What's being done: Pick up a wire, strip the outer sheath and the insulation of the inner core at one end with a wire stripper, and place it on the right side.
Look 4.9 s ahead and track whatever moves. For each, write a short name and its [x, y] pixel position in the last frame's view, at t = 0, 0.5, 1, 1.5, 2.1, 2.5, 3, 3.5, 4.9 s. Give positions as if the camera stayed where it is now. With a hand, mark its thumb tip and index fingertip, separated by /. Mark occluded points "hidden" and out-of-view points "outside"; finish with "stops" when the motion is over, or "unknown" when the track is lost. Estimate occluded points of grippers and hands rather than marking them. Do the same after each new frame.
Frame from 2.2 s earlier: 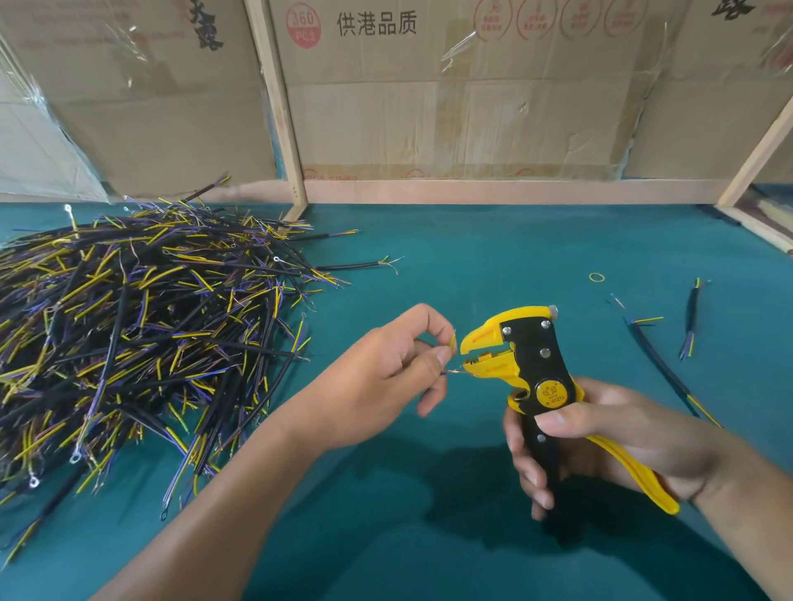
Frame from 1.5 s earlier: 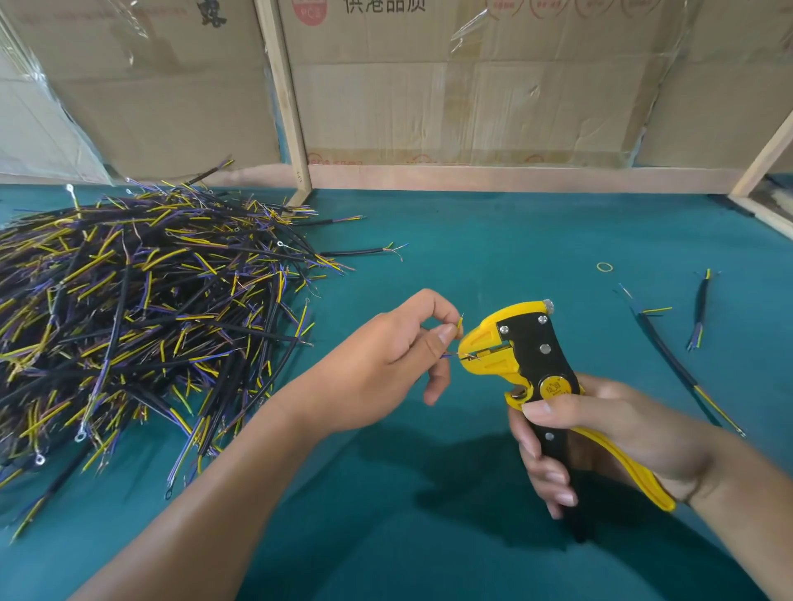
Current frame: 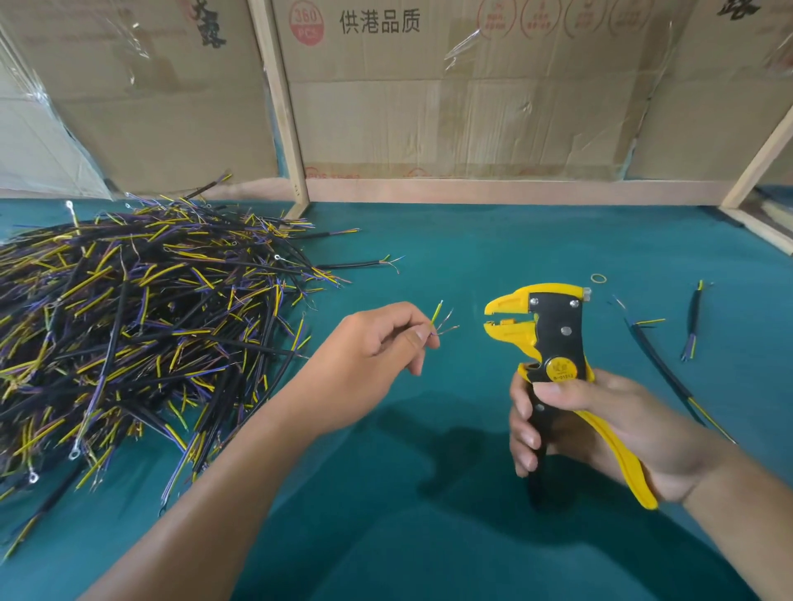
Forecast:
yellow and black wire stripper: [560, 369] [554, 380] [551, 389] [551, 387] [555, 374] [557, 373] [610, 336] [551, 357] [536, 358]
black sheathed wire with coloured cores: [394, 340] [404, 346] [413, 351] [404, 364] [402, 363] [404, 363] [378, 347] [376, 357] [691, 351]
left hand: [422, 329]/[436, 349] [437, 334]/[449, 355] [441, 343]/[476, 357] [450, 355]/[452, 348] [447, 352]/[449, 347] [445, 352]/[450, 348] [418, 343]/[425, 339] [412, 342]/[416, 340] [481, 251]/[488, 253]
right hand: [529, 396]/[523, 420] [523, 408]/[520, 434] [522, 419]/[521, 444] [514, 414]/[526, 443] [514, 401]/[547, 438] [510, 396]/[552, 434] [566, 353]/[589, 392] [527, 372]/[509, 391] [508, 380]/[487, 390]

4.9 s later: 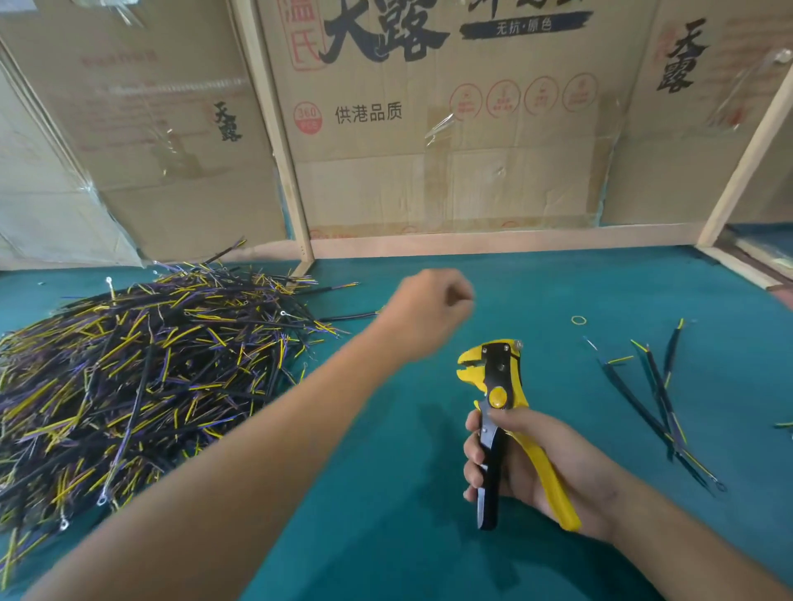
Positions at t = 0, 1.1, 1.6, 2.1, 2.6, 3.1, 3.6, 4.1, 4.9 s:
yellow and black wire stripper: [501, 401] [494, 402] [491, 404] [489, 403] [497, 397] [523, 389] [518, 401] [522, 403] [531, 403]
black sheathed wire with coloured cores: hidden [388, 350] [404, 361] [419, 352] [394, 361] [404, 387] [431, 417] [420, 416] [401, 404]
left hand: [457, 304]/[464, 306] [389, 342]/[407, 345] [411, 354]/[413, 367] [427, 359]/[437, 363] [402, 344]/[427, 341] [443, 370]/[453, 380] [474, 410]/[470, 424] [465, 401]/[455, 438] [443, 403]/[444, 403]
right hand: [475, 423]/[461, 432] [477, 414]/[461, 438] [475, 411]/[461, 438] [477, 414]/[462, 440] [485, 422]/[465, 427] [488, 414]/[481, 412] [482, 412]/[481, 422] [490, 418]/[483, 429] [511, 436]/[502, 443]

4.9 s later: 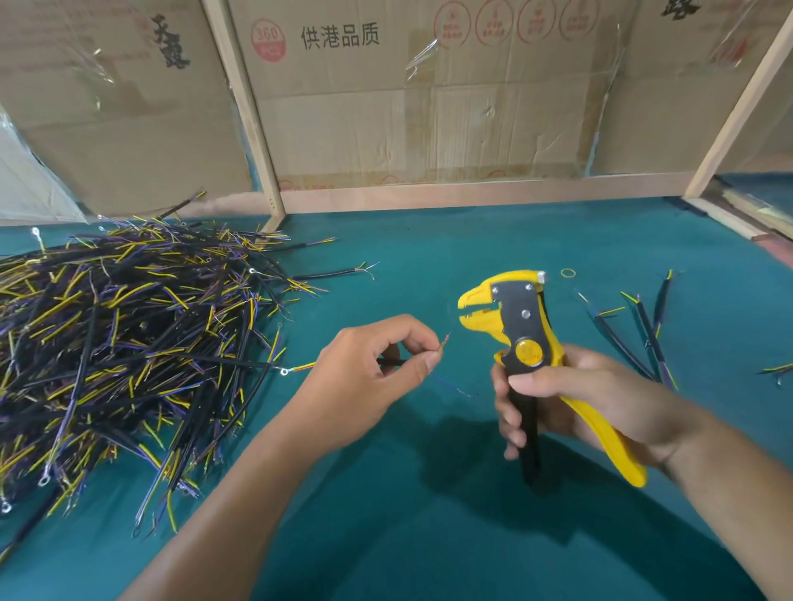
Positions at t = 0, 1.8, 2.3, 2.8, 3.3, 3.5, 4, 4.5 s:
yellow and black wire stripper: [529, 354] hidden hidden [515, 372] [500, 382] [503, 362] [519, 370] [508, 381]
black sheathed wire with coloured cores: [387, 361] [378, 347] [372, 351] [370, 349] [369, 350] [359, 344] [360, 329] [364, 334]
left hand: [433, 358]/[433, 358] [427, 357]/[431, 358] [421, 343]/[422, 337] [416, 341]/[417, 335] [418, 347]/[417, 358] [406, 341]/[408, 347] [393, 333]/[406, 334] [405, 338]/[419, 338]

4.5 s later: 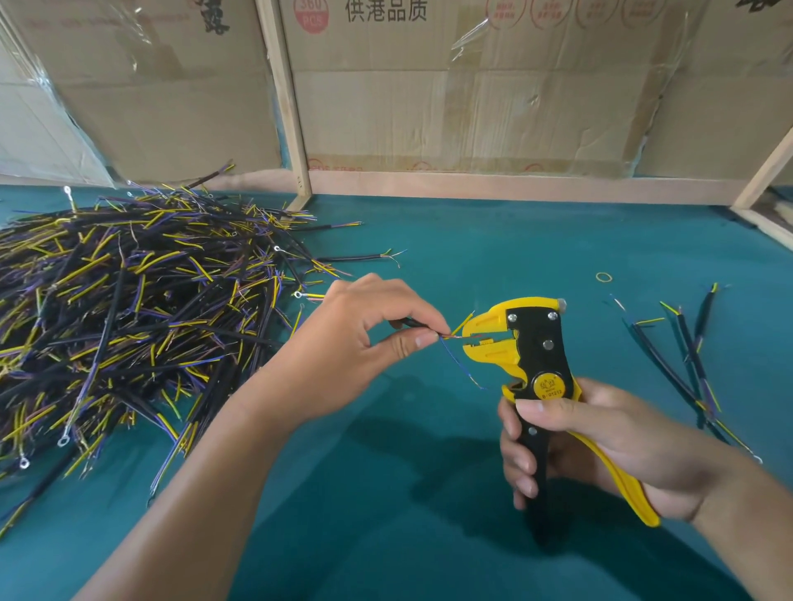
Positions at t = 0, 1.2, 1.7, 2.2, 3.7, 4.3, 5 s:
yellow and black wire stripper: [548, 385] [553, 375] [598, 341] [561, 361] [562, 377] [566, 374] [574, 356]
black sheathed wire with coloured cores: [396, 322] [400, 328] [378, 309] [372, 313] [395, 330] [395, 330] [387, 322]
left hand: [440, 330]/[454, 332] [442, 335]/[451, 336] [413, 319]/[424, 319] [416, 308]/[420, 308] [436, 320]/[441, 323] [433, 317]/[438, 322] [428, 317]/[431, 323]
right hand: [510, 414]/[510, 438] [490, 406]/[543, 427] [558, 373]/[560, 388] [524, 393]/[512, 397] [512, 401]/[523, 417] [509, 395]/[540, 424] [519, 384]/[554, 406]

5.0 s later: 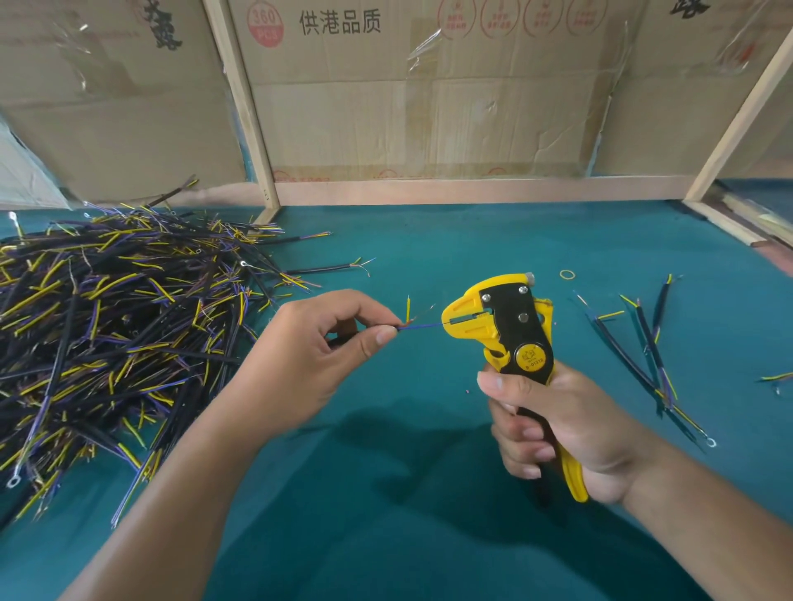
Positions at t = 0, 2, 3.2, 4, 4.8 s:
yellow and black wire stripper: [530, 357] [508, 357] [564, 307] [561, 308] [525, 323]
black sheathed wire with coloured cores: [339, 337] [628, 340] stops
black sheathed wire with coloured cores: hidden hidden [278, 357] [351, 329] [423, 351]
left hand: [389, 327]/[393, 333] [564, 254]/[563, 260] [283, 304]/[286, 301] [383, 305]/[382, 307] [386, 298]/[384, 303]
right hand: [479, 388]/[516, 407] [479, 366]/[466, 386] [545, 307]/[524, 325] [544, 307]/[519, 326] [501, 339]/[486, 347]

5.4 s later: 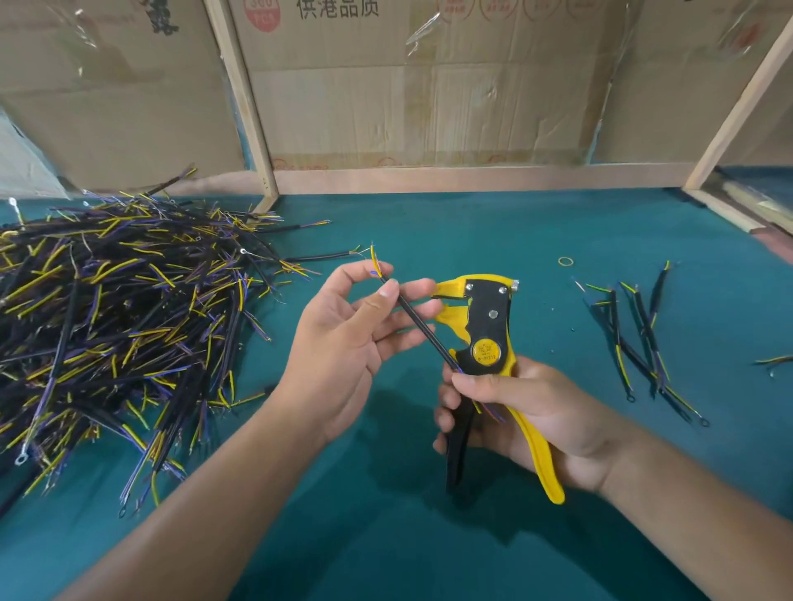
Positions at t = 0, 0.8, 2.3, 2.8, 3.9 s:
yellow and black wire stripper: [486, 354] [497, 337] [521, 325] [516, 328] [529, 325]
black sheathed wire with coloured cores: [430, 336] [391, 332] [427, 361] [424, 369] [406, 355]
left hand: [393, 285]/[389, 274] [405, 280]/[397, 276] [455, 354]/[463, 350] [449, 351]/[454, 346] [442, 346]/[445, 351]
right hand: [442, 383]/[439, 387] [457, 360]/[447, 363] [476, 347]/[473, 344] [471, 360]/[468, 346] [473, 357]/[478, 333]

